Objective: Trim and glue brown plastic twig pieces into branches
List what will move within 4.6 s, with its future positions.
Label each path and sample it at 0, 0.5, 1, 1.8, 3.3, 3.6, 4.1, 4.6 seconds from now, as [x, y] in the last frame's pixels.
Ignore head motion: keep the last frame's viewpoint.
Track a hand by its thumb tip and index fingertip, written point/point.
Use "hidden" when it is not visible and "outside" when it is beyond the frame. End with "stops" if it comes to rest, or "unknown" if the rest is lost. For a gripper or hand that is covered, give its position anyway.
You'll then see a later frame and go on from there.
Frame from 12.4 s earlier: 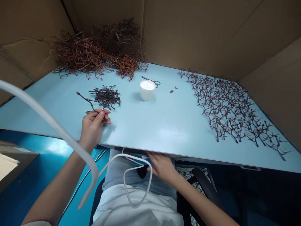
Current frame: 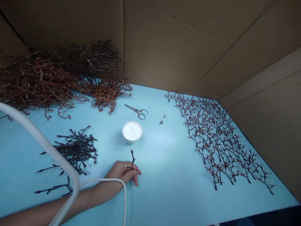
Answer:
dark brown plastic branch stem: [133, 163] [131, 158] [136, 156] [142, 150] [144, 152] stops
small brown forked twig piece: [160, 124] [160, 124] [160, 124] [162, 126] [150, 160] stops
left hand: [138, 170]/[140, 175] [142, 167]/[138, 169] [146, 168]/[142, 173] [150, 161]/[148, 167] [152, 164]/[149, 171] stops

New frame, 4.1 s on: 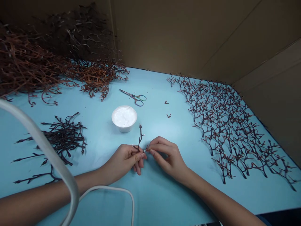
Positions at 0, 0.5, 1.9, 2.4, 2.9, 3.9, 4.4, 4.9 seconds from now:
dark brown plastic branch stem: [140, 141] [140, 141] [144, 146] [144, 154] [144, 154] [144, 159] [147, 152] [148, 157]
small brown forked twig piece: [146, 150] [146, 151] [147, 159] [147, 167] [147, 167] [146, 172] [147, 167] [152, 167]
small brown forked twig piece: [169, 116] [169, 116] [158, 136] [144, 151] [143, 150] [141, 158] [143, 154] [146, 158]
left hand: [148, 155]/[145, 160] [148, 155]/[144, 162] [145, 154]/[139, 172] [144, 162]/[128, 173] [145, 162]/[129, 172] [145, 165]/[130, 176] [144, 162]/[130, 173] [145, 166]/[136, 178]
right hand: [151, 149]/[145, 153] [151, 151]/[146, 155] [161, 137]/[158, 137] [151, 151]/[145, 145] [150, 150]/[145, 147] [149, 155]/[142, 160] [159, 138]/[154, 139] [152, 146]/[154, 150]

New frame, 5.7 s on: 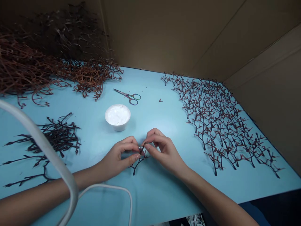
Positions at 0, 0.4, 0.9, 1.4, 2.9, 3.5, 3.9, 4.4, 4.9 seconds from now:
dark brown plastic branch stem: [140, 159] [138, 154] [136, 148] [138, 149] [139, 151] stops
small brown forked twig piece: [160, 100] [160, 100] [157, 103] [153, 103] [137, 146] [136, 147] stops
left hand: [140, 153]/[142, 156] [141, 151]/[135, 158] [137, 148]/[133, 156] [138, 149]/[133, 157] [138, 151]/[137, 160] [137, 150]/[133, 160] stops
right hand: [145, 144]/[142, 147] [162, 116]/[160, 109] [158, 103]/[156, 104] [154, 103]/[153, 105] [140, 144]/[138, 144] [140, 145]/[138, 149] [141, 146]/[140, 150] [143, 147]/[141, 154] [143, 147]/[141, 154]

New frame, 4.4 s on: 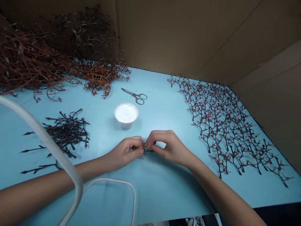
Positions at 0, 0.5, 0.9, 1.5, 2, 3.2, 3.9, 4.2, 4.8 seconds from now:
small brown forked twig piece: [144, 145] [144, 146] [144, 146] [144, 145] [151, 144] [147, 145] [144, 147] [144, 148] [143, 150]
right hand: [149, 145]/[148, 152] [149, 145]/[148, 152] [150, 146]/[149, 153] [149, 147]/[148, 155] [157, 142]/[155, 148] [151, 142]/[151, 149] [150, 145]/[151, 153] [149, 146]/[151, 155] [151, 148]/[151, 160]

